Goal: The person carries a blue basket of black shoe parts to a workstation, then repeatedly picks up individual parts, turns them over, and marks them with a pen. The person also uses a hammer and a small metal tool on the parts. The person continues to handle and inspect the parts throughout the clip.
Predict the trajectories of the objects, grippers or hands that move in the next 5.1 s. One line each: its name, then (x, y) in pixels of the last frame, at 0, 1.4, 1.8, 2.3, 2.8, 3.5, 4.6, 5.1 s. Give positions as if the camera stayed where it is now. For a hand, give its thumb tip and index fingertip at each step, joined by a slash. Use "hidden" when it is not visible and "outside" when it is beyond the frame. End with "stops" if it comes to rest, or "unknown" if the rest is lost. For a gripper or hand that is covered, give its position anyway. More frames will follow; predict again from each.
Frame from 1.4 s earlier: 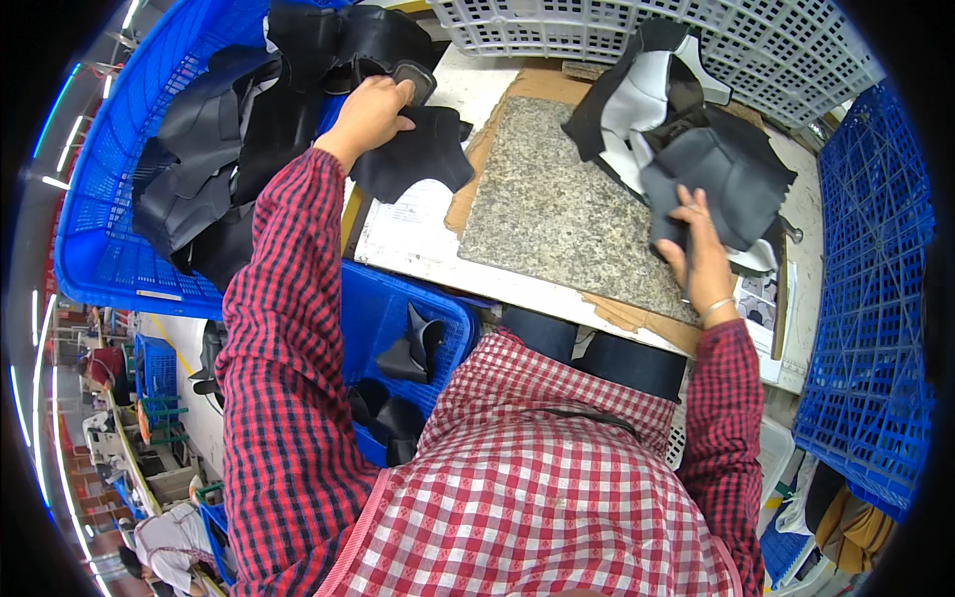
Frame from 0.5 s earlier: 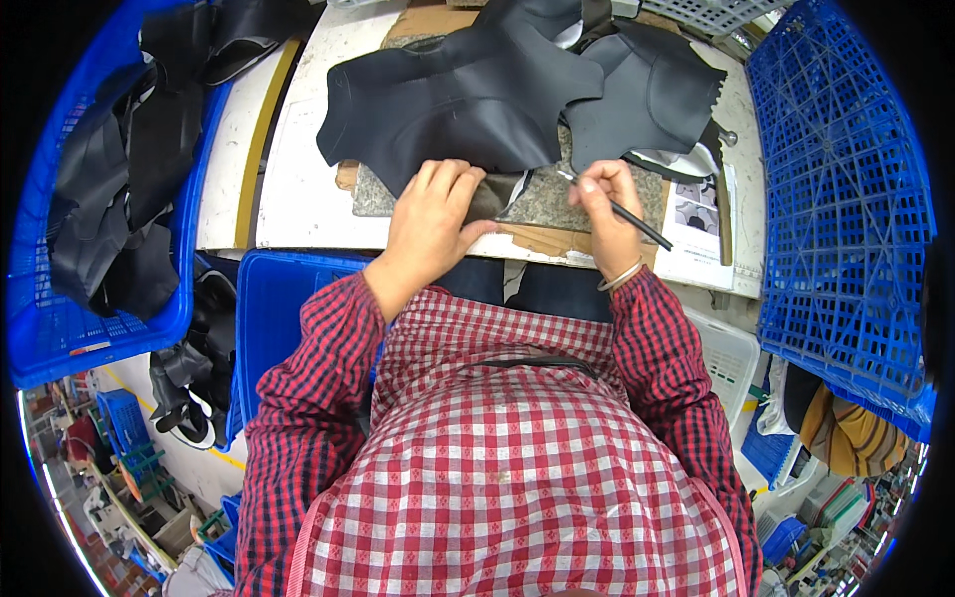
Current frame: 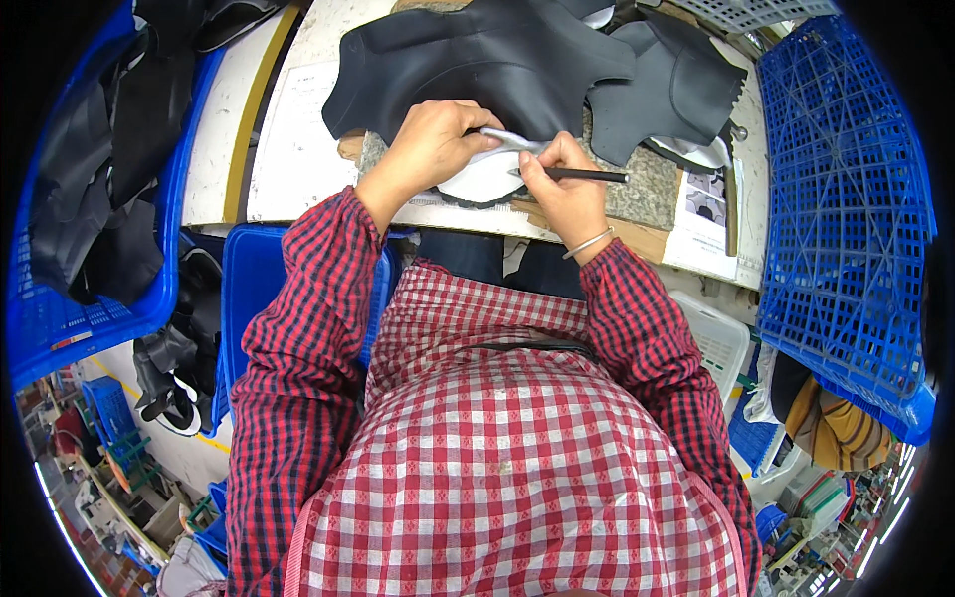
black marking pen: (575, 175) (689, 185) (679, 183) (691, 179) (588, 187) (551, 165) (701, 159) (695, 179)
black leather shoe upper: (477, 75) (685, 43) (685, 63) (687, 66) (610, 200) stops
black leather shoe upper: (239, 19) (239, 19) outside (268, 17) (418, 71) (417, 83) (669, 12) (674, 72)
left hand: (493, 141)/(495, 126) outside (252, 3)/(247, 16) outside (455, 124)/(447, 101) (463, 122)/(446, 103) unknown
right hand: (518, 156)/(541, 168) (664, 155)/(645, 137) (661, 155)/(646, 158) (670, 142)/(654, 134) (527, 165)/(540, 158) (489, 157)/(511, 164) (674, 116)/(667, 130) (676, 151)/(668, 157)

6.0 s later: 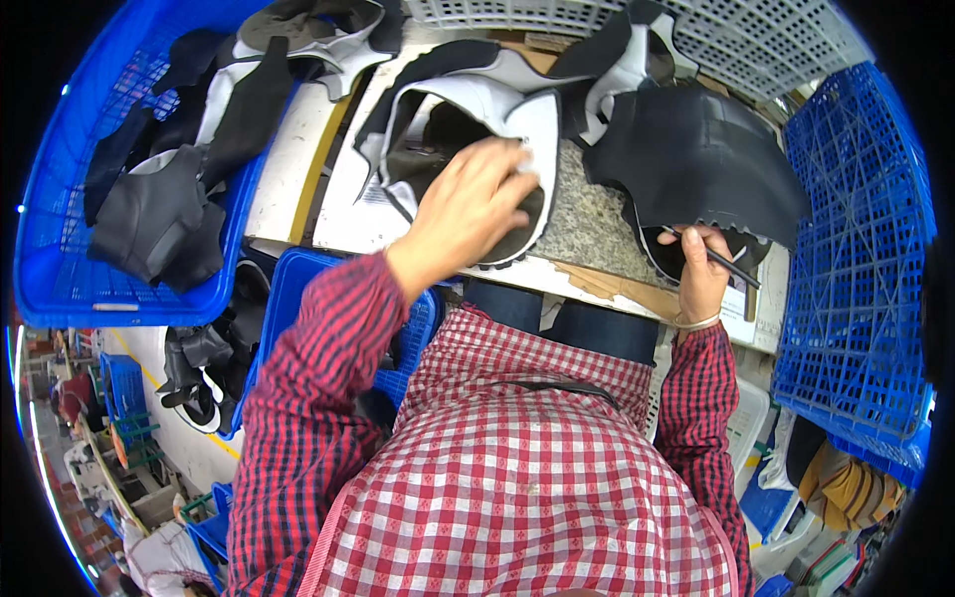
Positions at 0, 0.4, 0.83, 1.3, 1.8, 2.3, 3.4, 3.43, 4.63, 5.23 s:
black marking pen: (719, 260) (605, 243) (588, 212) (590, 211) (751, 217) (769, 270) (670, 244) (665, 241) (578, 198) (610, 224)
black leather shoe upper: (698, 167) (686, 195) (686, 195) (686, 195) (755, 180) (764, 240) stops
black leather shoe upper: (463, 157) (480, 138) (475, 139) (480, 141) (485, 131) (691, 91) (703, 117) stops
black leather shoe upper: (310, 40) (310, 40) (310, 40) (310, 40) (310, 40) (310, 40) (429, 134) (433, 136) (450, 151) (422, 124)
left hand: (523, 215)/(535, 172) (515, 185)/(506, 167) (525, 181)/(512, 165) (527, 183)/(514, 166) (434, 95)/(414, 82) (670, 97)/(647, 51) (509, 125)/(489, 121) (530, 139)/(513, 130) (502, 195)/(493, 177) (333, 67)/(317, 56)
right hand: (687, 231)/(676, 232) (546, 231)/(561, 230) (540, 202)/(557, 209) (540, 207)/(556, 214) (725, 199)/(729, 214) (747, 288)/(743, 275) (636, 247)/(649, 252) (632, 239)/(643, 246) (534, 203)/(551, 208) (572, 211)/(558, 213)

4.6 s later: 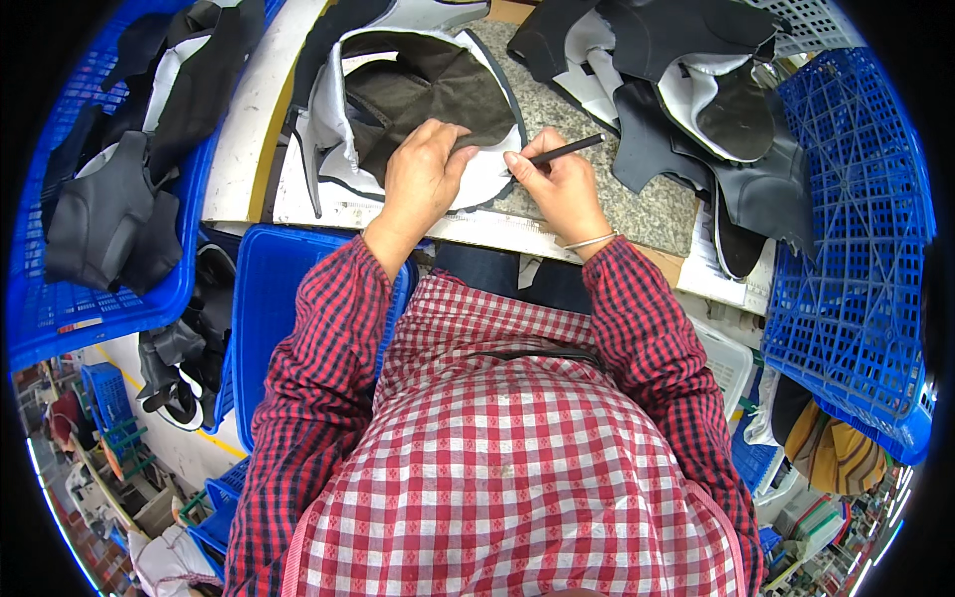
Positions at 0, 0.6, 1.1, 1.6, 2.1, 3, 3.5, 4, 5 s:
black marking pen: (558, 152) (595, 180) (590, 182) (606, 172) (629, 184) (562, 155) (558, 159) (598, 189) (615, 186)
black leather shoe upper: (415, 107) (382, 77) (472, 32) stops
black leather shoe upper: (107, 216) (107, 216) (126, 214) (109, 212) (468, 76) (413, 100) (416, 101) (411, 92) (519, 43)
black leather shoe upper: (197, 75) (197, 75) (197, 75) (197, 75) (197, 75) (197, 75) (197, 75) (197, 75) (177, 83)
left hand: (474, 151)/(463, 132) (280, 26)/(263, 16) (98, 180)/(68, 175) unknown
right hand: (510, 158)/(528, 164) (553, 167)/(537, 169) (554, 172)/(539, 177) (577, 151)/(563, 125) (585, 163)/(597, 153) (506, 148)/(525, 160) (505, 152)/(525, 161) (553, 169)/(535, 172) (592, 164)/(568, 154)

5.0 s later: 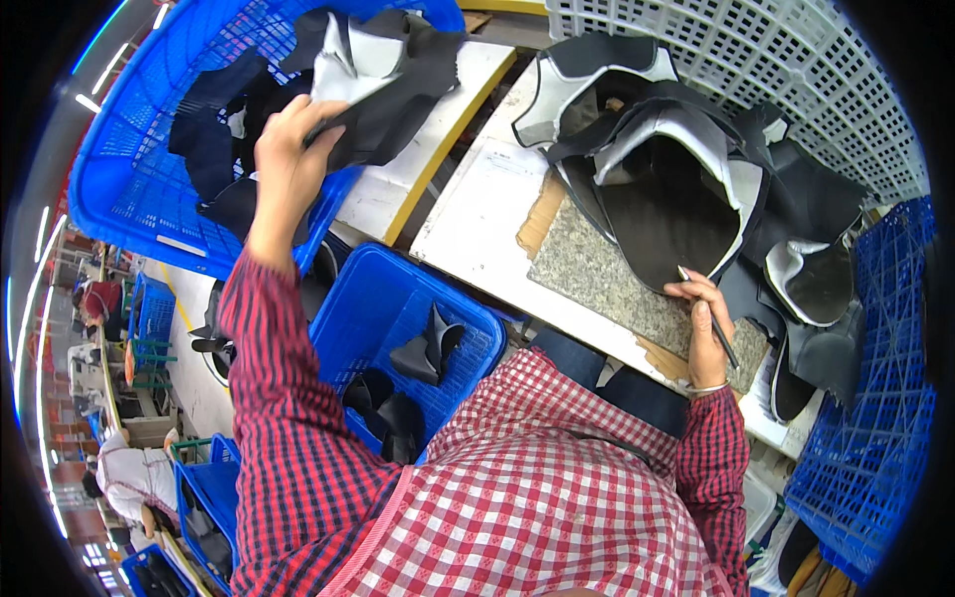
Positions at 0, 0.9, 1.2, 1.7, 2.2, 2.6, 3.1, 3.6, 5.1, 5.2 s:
black marking pen: (712, 321) (685, 289) (699, 309) (657, 284) (649, 276) (646, 274) (661, 271) (662, 278) (674, 285) (659, 284)
black leather shoe upper: (679, 187) (688, 201) (678, 213) stops
black leather shoe upper: (376, 85) (515, 225) (505, 176) (536, 194) (541, 194) (541, 194) (556, 213) (510, 141) (519, 212) (519, 212)
left hand: (339, 137)/(347, 110) (549, 251)/(552, 223) (545, 155)/(540, 154) (573, 240)/(569, 214) (575, 223)/(569, 206) (574, 222)/(569, 205) (504, 182)/(505, 128) (442, 100)/(433, 65) unknown
right hand: (700, 299)/(682, 284) (671, 268)/(657, 247) (692, 295)/(671, 258) (619, 266)/(624, 266) (605, 261)/(620, 269) (604, 263)/(619, 270) (633, 257)/(621, 263) (636, 263)/(622, 268) (663, 268)/(645, 271) (681, 276)/(663, 279)

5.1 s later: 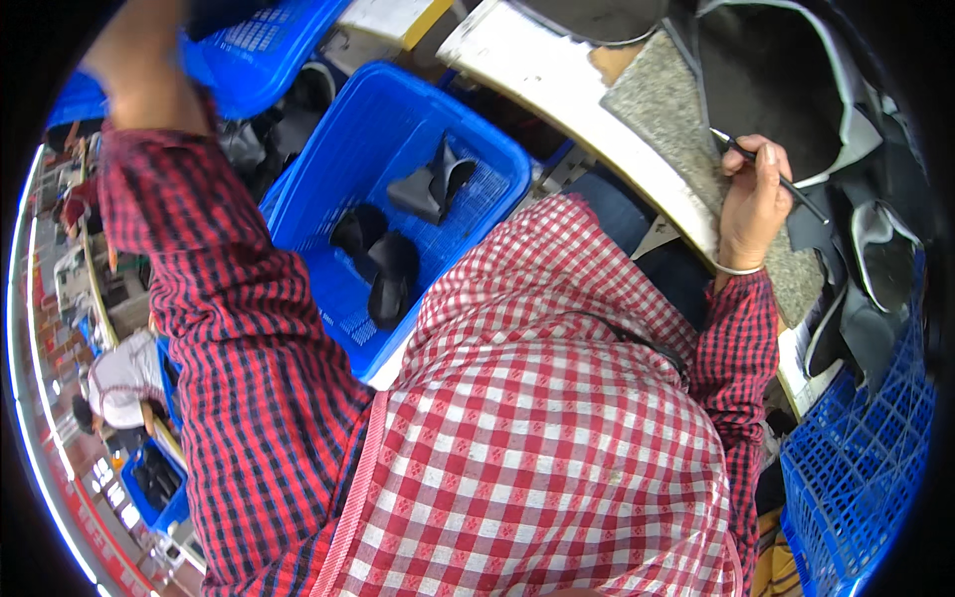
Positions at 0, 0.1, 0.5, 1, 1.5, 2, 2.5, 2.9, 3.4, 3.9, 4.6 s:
black marking pen: (773, 176) (756, 166) (780, 208) (757, 189) (752, 186) (779, 197) (773, 199) (762, 201) (832, 317) (868, 361) hidden
black leather shoe upper: (858, 328) (858, 328) (858, 328) (858, 328) (858, 328) (858, 328) (858, 328) (858, 328) (858, 328) (859, 313) (894, 324)
black leather shoe upper: hidden hidden (684, 52) (667, 65) (671, 75) (620, 129) (642, 124) (681, 108) (681, 170) (762, 99) (834, 174)
right hand: (766, 150)/(741, 142) (784, 170)/(761, 163) (755, 172)/(753, 171) (707, 156)/(719, 168) (703, 156)/(715, 168) (764, 173)/(751, 183) (786, 181)/(766, 191) (755, 188)/(745, 187) (785, 280)/(798, 257) (869, 328)/(854, 320) unknown

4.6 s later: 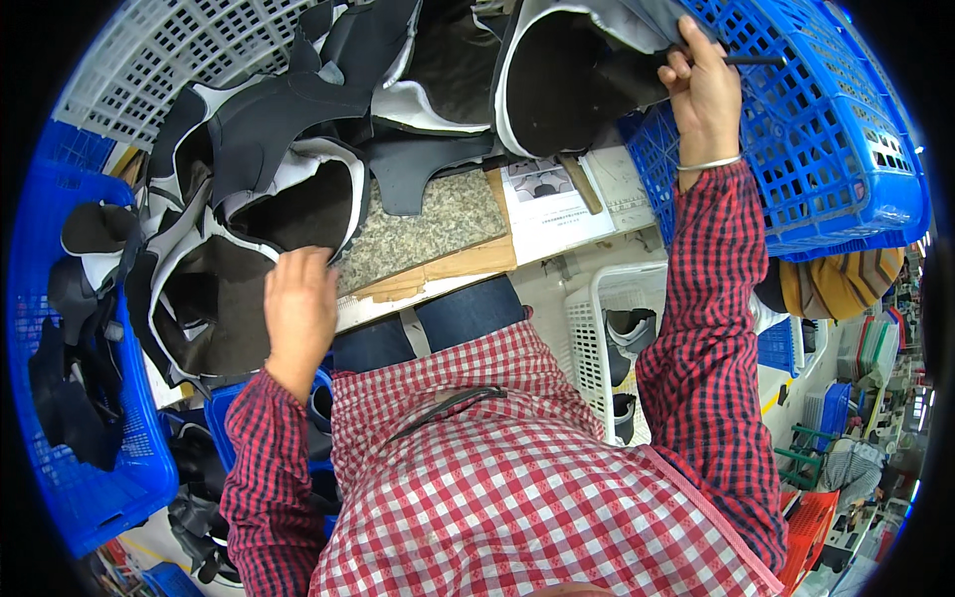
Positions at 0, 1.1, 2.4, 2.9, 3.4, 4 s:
black marking pen: (734, 60) (527, 135) outside (582, 4) (569, 12) (312, 124)
black leather shoe upper: (585, 75) (530, 48) (460, 13) (507, 13) (494, 25) (509, 29)
black leather shoe upper: (436, 67) (407, 68) (323, 71) stops
black leather shoe upper: (295, 172) (295, 172) (266, 192) (250, 189) (255, 191) (258, 198)
left hand: (335, 275)/(329, 253) (369, 85)/(371, 37) (299, 146)/(313, 106) (225, 167)/(238, 131) (226, 173)/(240, 138) (220, 191)/(235, 154)
right hand: (688, 22)/(686, 30) (514, 133)/(515, 125) outside/(550, 6) (559, 14)/(569, 26) (551, 17)/(569, 25) (328, 104)/(286, 93)

